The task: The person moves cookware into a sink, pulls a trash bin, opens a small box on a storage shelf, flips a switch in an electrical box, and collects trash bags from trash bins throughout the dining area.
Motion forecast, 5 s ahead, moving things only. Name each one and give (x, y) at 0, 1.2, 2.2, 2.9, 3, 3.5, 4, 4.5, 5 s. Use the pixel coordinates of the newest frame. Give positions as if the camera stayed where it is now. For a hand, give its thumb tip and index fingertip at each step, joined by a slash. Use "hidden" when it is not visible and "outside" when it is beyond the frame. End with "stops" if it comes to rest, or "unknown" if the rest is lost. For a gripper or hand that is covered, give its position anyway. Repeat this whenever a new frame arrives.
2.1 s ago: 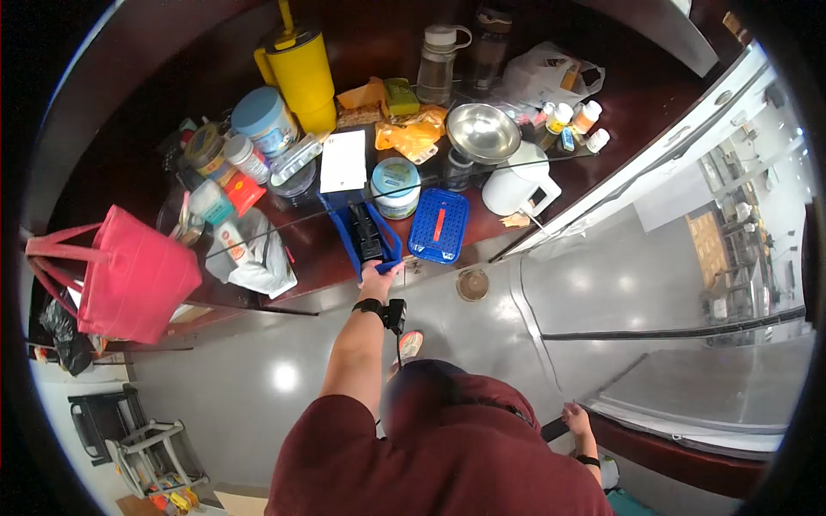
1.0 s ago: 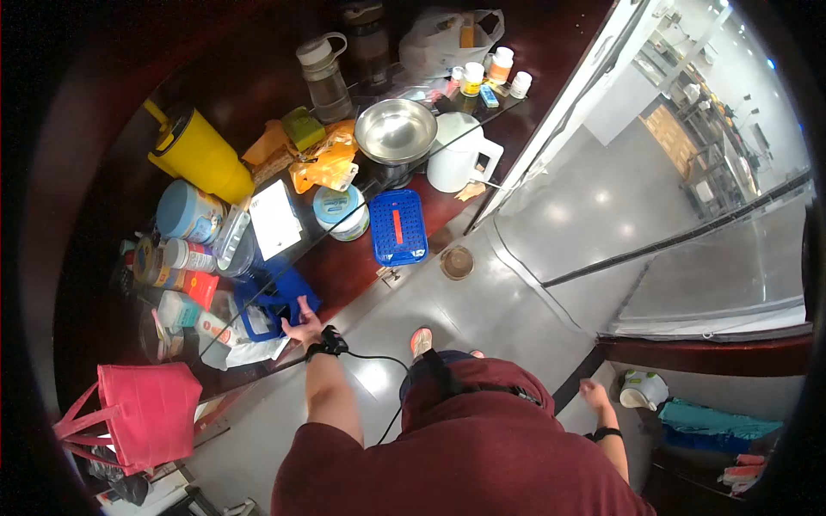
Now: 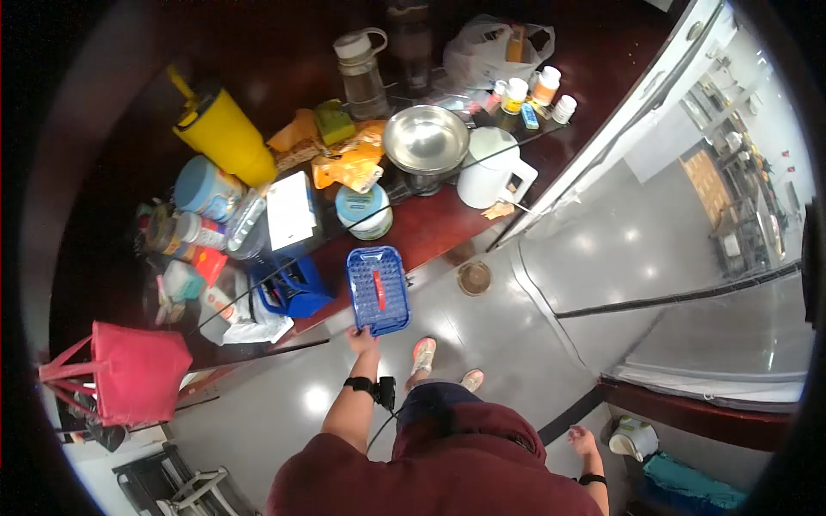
blue lid with red handle: (378, 289) (423, 272) hidden hidden hidden hidden hidden hidden hidden
clear door curtain panel with black edge: (671, 245) (756, 309) hidden hidden hidden hidden hidden hidden hidden
clear door curtain panel with black edge: (194, 284) (684, 224) hidden hidden hidden hidden hidden hidden hidden
left hand: (367, 325)/(355, 326) (616, 291)/(612, 286) (720, 178)/(716, 157) (637, 188)/(627, 186) (633, 184)/(626, 186) (645, 105)/(639, 103) (594, 78)/(592, 80) (545, 35)/(547, 36) outside/(523, 2)
right hand: (572, 432)/(570, 427) (708, 312)/(692, 308) (756, 314)/(749, 304) (715, 226)/(713, 227) (705, 224)/(703, 226) (686, 155)/(685, 159) (618, 59)/(615, 61) (576, 19)/(574, 21) (574, 19)/(575, 22)

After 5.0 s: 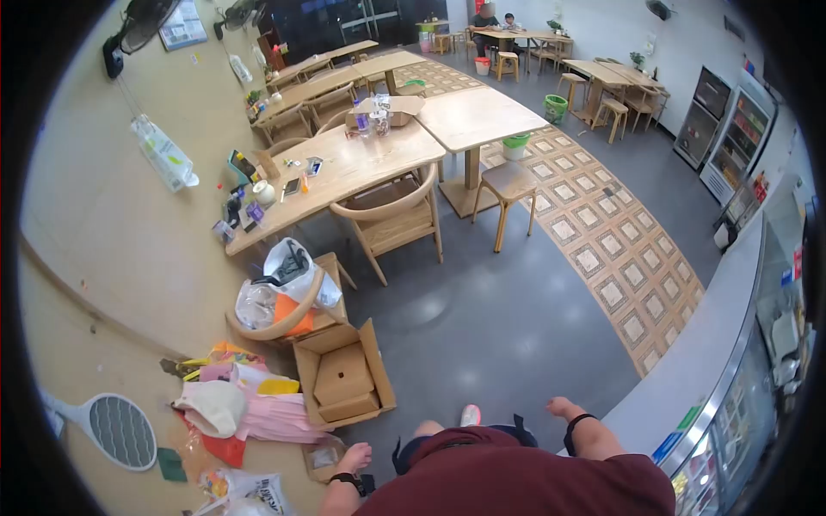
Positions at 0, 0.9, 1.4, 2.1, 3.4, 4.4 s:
printed cup in a clear plastic bag: (381, 120) (381, 120) (378, 114) (323, 165) (304, 177) (304, 177)
flat brown cardboard box: (391, 112) (391, 112) (391, 112) (386, 116) (428, 123) (440, 118)
left hand: (366, 445)/(365, 442) (378, 124)/(365, 125) (372, 106)/(370, 109) (306, 153)/(307, 155) (310, 188)/(313, 196) (335, 155)/(333, 155)
right hand: (546, 408)/(547, 409) (492, 224)/(494, 227) (484, 154)/(484, 158) (400, 107)/(404, 115) (452, 103)/(449, 108) (422, 109)/(422, 109)

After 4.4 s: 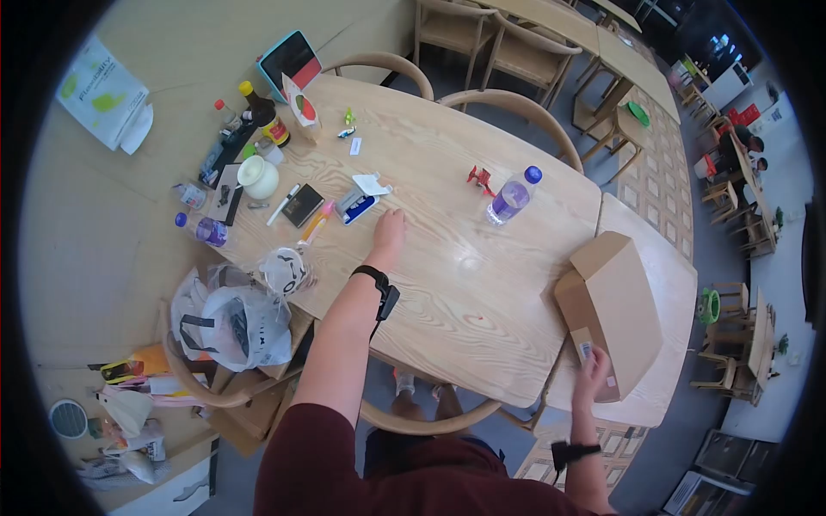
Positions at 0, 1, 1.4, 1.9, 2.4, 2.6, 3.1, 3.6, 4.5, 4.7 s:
small white packet: (355, 146) (361, 142) (427, 186) (462, 387) (487, 450) (475, 460) (476, 467) (480, 466) (350, 496) (308, 497)
small thin orange-tipped item: hidden hidden hidden hidden (429, 446) (428, 448) (437, 463) (447, 465) hidden hidden
left hand: (404, 222)/(403, 218) (359, 146)/(352, 147) (426, 194)/(424, 197) (446, 386)/(449, 360) (430, 449)/(426, 428) (427, 452)/(420, 432) (430, 466)/(420, 456) (435, 467)/(423, 462) outside/(279, 507) outside
right hand: (592, 355)/(593, 350) (493, 288)/(504, 272) (496, 292)/(507, 277) (467, 363)/(449, 355) (456, 453)/(450, 442) (444, 461)/(443, 453) (447, 468)/(447, 462) (452, 466)/(454, 461) (332, 483)/(332, 487) (287, 493)/(288, 495)

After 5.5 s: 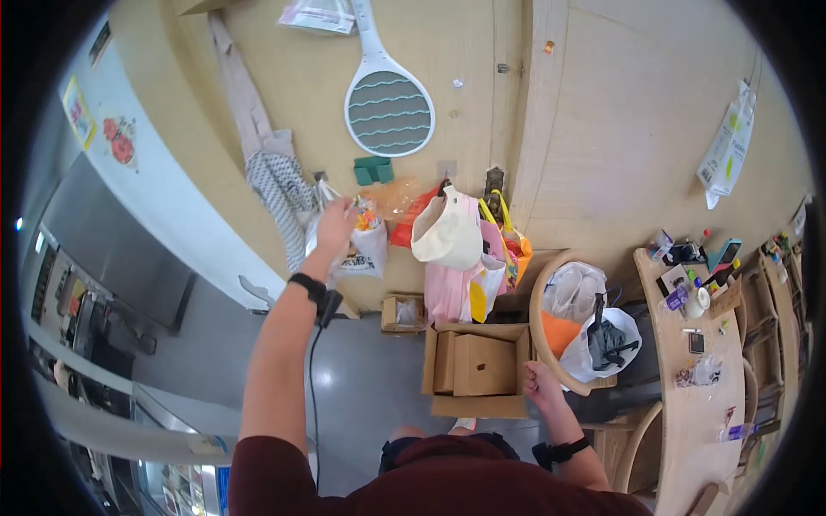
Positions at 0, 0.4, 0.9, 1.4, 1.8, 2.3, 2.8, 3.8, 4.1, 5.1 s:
small white packet: (562, 422) (500, 371) (471, 387) (433, 405) hidden hidden hidden hidden hidden hidden
left hand: (354, 211)/(349, 202) (362, 175)/(366, 169) (356, 161)/(357, 156) (424, 406)/(437, 398) (431, 462)/(444, 454) (498, 489)/(506, 480) outside unknown
right hand: (530, 365)/(530, 368) (513, 360)/(512, 364) (448, 361)/(447, 361) (443, 398)/(441, 389) outside outside outside unknown

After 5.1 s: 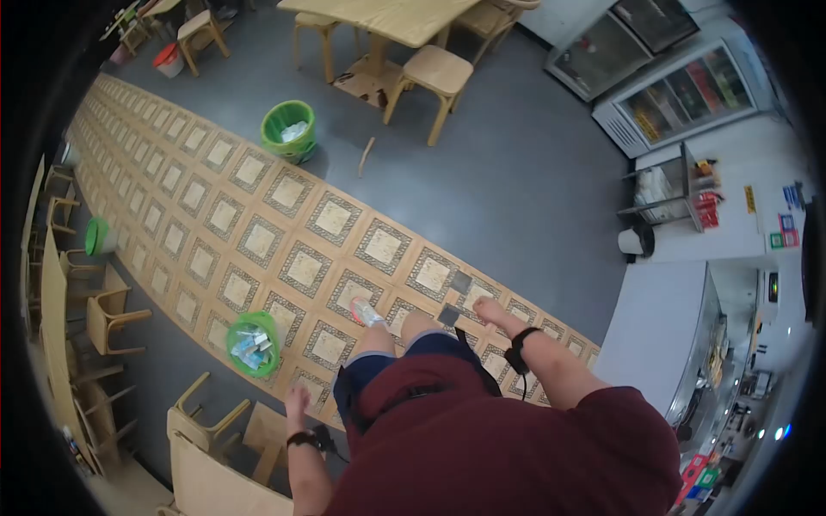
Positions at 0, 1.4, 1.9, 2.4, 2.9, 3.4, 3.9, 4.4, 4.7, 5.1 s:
flat wooden stick: (365, 156) (369, 141) (285, 121) stops
green trash bag with blue cartons: (253, 344) (253, 344) (253, 344) (253, 344) (253, 344) (253, 344) (255, 347) (235, 349) (243, 350) (231, 357)
left hand: (299, 385)/(303, 390) (264, 214)/(267, 220) (262, 219)/(266, 225) (285, 206)/(280, 208) (255, 268)/(256, 265) (274, 390)/(281, 389) (242, 378)/(245, 375) (227, 369)/(229, 371) (235, 379)/(236, 379) (243, 387)/(242, 390)
right hand: (473, 306)/(474, 308) (353, 156)/(359, 153) (283, 134)/(284, 133) (249, 199)/(255, 202) (239, 276)/(241, 273) (237, 314)/(241, 310) (243, 317)/(245, 314) (241, 325)/(236, 310) (249, 320)/(249, 312) (232, 354)/(236, 350)

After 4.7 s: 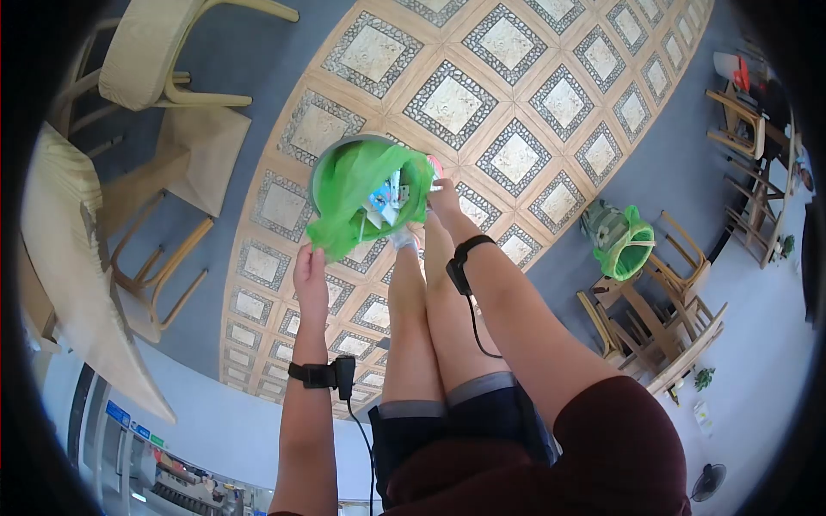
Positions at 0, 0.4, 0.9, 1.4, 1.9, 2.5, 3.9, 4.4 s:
green trash bag with blue cartons: (369, 193) (364, 207) (394, 297) (670, 381) (680, 283) (683, 312) (634, 258) (665, 285)
green trash bag with white tissues: (627, 250) (627, 250) (627, 250) (627, 250) (627, 250) (644, 270) (637, 260) (666, 288)
left hand: (325, 254)/(320, 238) (309, 265)/(301, 262) (324, 406)/(325, 387) (671, 472)/(668, 440) (719, 353)/(704, 335) (682, 351)/(680, 348) (646, 203)/(643, 198) (681, 259)/(674, 250)
right hand: (424, 196)/(433, 183) (385, 252)/(389, 240) (445, 423)/(427, 414) (602, 294)/(596, 293) (616, 273)/(612, 266) (631, 291)/(626, 286) (645, 308)/(634, 310) (667, 319)/(657, 317)

